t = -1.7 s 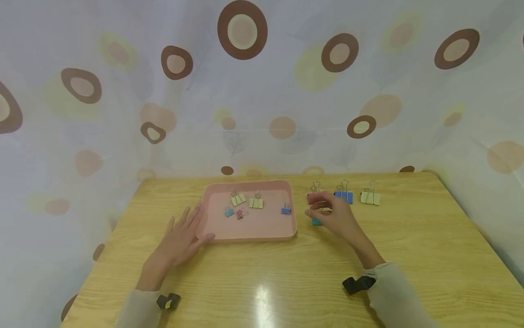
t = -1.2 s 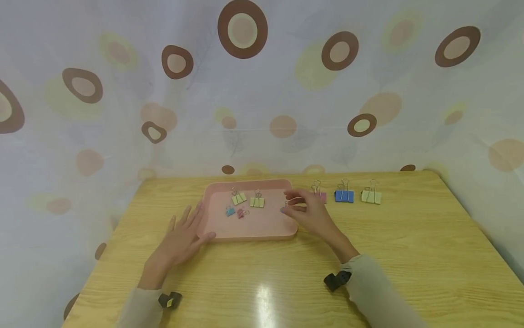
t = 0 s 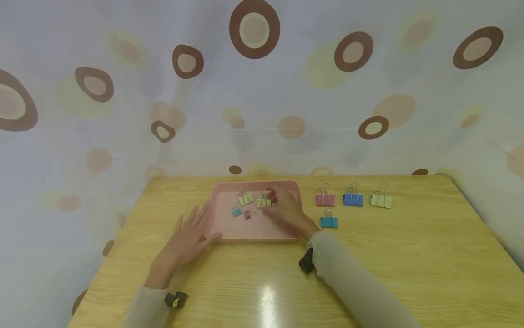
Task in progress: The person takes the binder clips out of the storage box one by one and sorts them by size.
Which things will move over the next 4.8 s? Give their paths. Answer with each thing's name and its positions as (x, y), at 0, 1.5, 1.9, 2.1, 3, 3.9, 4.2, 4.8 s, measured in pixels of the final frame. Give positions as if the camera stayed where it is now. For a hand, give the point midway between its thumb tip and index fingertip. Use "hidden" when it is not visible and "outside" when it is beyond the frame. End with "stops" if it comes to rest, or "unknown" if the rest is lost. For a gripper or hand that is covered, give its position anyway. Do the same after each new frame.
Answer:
medium yellow binder clip: (264, 202) (263, 205) (275, 206) (281, 206) (315, 216) (349, 214) (359, 216) (358, 221)
right hand: (269, 197) (270, 203) (282, 202) (288, 203) (321, 213) (354, 209) (363, 210) (361, 215)

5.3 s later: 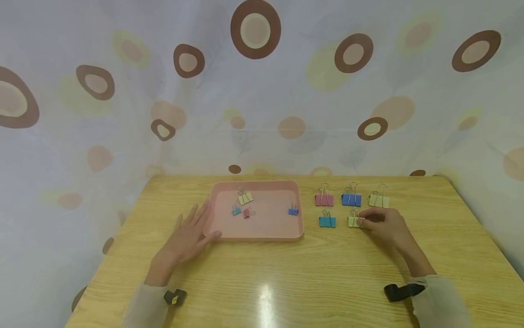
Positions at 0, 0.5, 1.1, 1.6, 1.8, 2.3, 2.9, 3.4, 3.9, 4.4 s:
right hand: (359, 217) (359, 216) (363, 204) (342, 210) (332, 211) (305, 210) (274, 198) (258, 192) (251, 193) (250, 198)

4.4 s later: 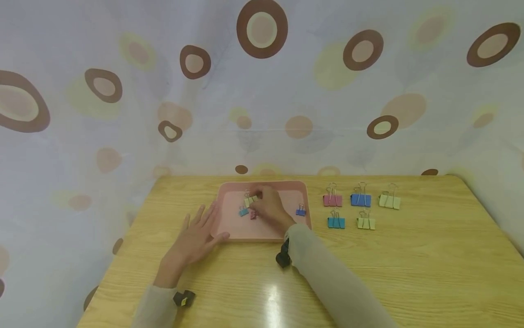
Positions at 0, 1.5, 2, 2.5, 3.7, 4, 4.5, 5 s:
medium yellow binder clip: (251, 200) (271, 208) (287, 218) (308, 222) (375, 220) (385, 218) (396, 224) (396, 228)
right hand: (257, 199) (278, 204) (293, 213) (313, 219) (377, 213) (389, 213) (399, 219) (397, 223)

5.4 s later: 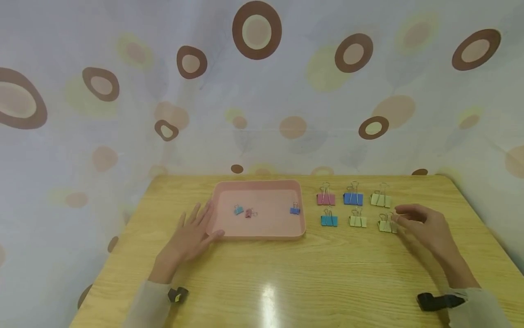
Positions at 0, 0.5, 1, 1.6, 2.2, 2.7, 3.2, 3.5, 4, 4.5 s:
small blue binder clip: (295, 210) (295, 210) (295, 210) (295, 210) (294, 210) (292, 209) (296, 206) (302, 209) (311, 219) (323, 230)
right hand: (394, 211) (367, 198) (324, 201) (300, 202) (296, 207) (294, 208) (297, 205) (305, 208) (315, 217) (328, 227)

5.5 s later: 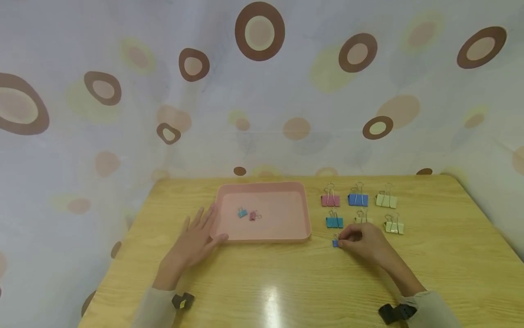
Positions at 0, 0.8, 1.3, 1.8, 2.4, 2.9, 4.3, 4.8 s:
small pink binder clip: (252, 216) (252, 216) (252, 216) (252, 216) (252, 216) (253, 215) (271, 209) (285, 211)
right hand: (340, 240) (325, 220) (298, 212) (277, 208) (263, 208) (260, 213) (274, 209) (287, 208)

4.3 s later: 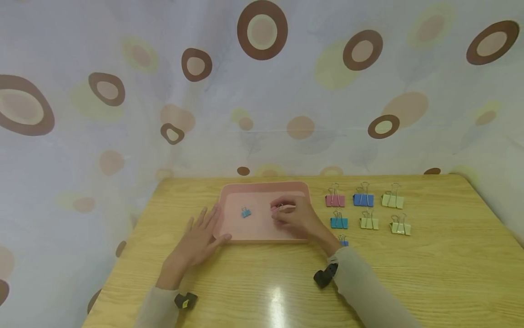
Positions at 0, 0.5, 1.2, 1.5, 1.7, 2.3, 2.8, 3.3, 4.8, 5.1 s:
small pink binder clip: (274, 210) (288, 211) (307, 217) (316, 222) (323, 223) (345, 227) (362, 234) (370, 241) (374, 244) hidden
right hand: (278, 209) (291, 209) (311, 216) (321, 218) (327, 220) (349, 225) (366, 231) (372, 237) (364, 217) (348, 216)

